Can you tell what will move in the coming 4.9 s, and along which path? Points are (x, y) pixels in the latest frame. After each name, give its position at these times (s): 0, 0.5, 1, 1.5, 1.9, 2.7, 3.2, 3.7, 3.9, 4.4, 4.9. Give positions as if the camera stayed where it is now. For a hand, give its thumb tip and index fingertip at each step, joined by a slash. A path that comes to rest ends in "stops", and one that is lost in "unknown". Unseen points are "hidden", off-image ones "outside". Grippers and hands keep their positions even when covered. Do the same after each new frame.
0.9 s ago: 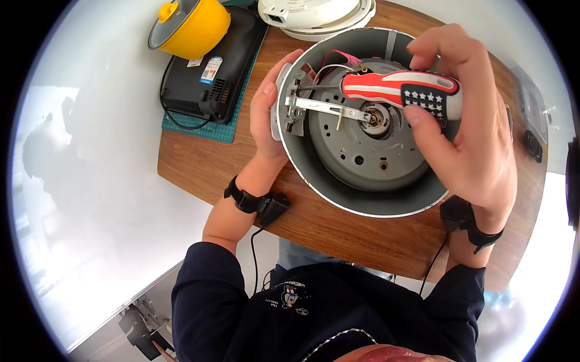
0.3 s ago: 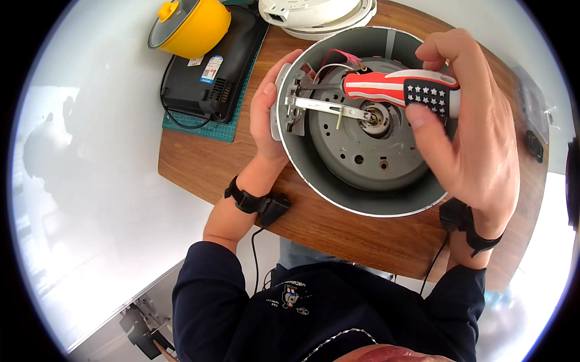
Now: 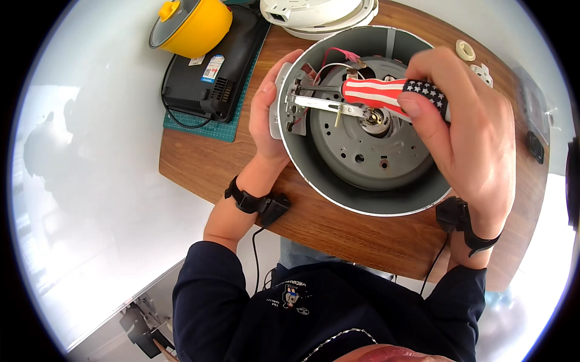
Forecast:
American flag pattern screwdriver: (381, 93) (376, 89) (376, 89) (373, 88) (371, 87) (373, 88) (375, 93) (376, 87) (380, 83) (392, 85) (393, 85)
left hand: (268, 78)/(299, 52) (268, 79)/(300, 52) (265, 78)/(295, 52) (263, 79)/(294, 53) (262, 79)/(295, 53) (264, 79)/(293, 52) (264, 80)/(293, 52) (266, 79)/(296, 51) (264, 84)/(296, 53) (273, 84)/(300, 51) (283, 76)/(316, 41)
right hand: (414, 111)/(419, 78) (401, 104)/(410, 70) (392, 97)/(402, 60) (400, 102)/(403, 72) (393, 99)/(400, 67) (397, 101)/(401, 61) (405, 110)/(409, 73) (397, 81)/(414, 72) (415, 53)/(425, 66) (418, 107)/(428, 68) (433, 104)/(427, 72)

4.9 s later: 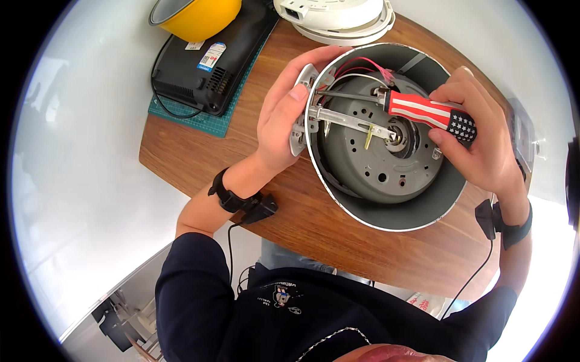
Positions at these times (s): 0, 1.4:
American flag pattern screwdriver: (405, 107) (497, 135)
right hand: (439, 131)/(440, 102) (491, 172)/(502, 142)

